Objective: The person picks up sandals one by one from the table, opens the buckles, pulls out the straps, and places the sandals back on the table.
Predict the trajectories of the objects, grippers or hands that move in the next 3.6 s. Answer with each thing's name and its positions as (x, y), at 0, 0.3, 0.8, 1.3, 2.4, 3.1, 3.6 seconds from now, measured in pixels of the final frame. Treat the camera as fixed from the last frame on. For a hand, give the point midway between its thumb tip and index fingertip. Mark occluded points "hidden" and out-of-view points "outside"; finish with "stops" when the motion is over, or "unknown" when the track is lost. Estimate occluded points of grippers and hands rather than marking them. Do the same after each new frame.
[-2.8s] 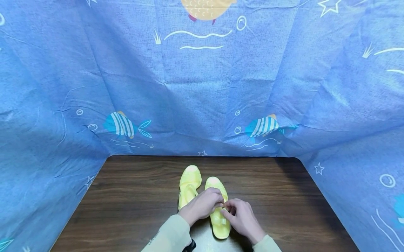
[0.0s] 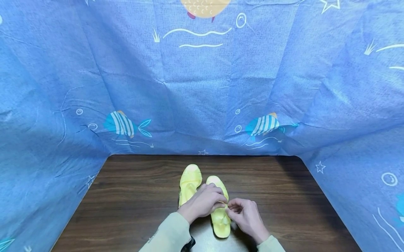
left hand: (226, 207) (226, 208) (221, 207) (224, 214) (222, 211) (213, 229) (218, 227)
right hand: (227, 212) (227, 212) (227, 212) (227, 211) (226, 212) (229, 218) (222, 225)

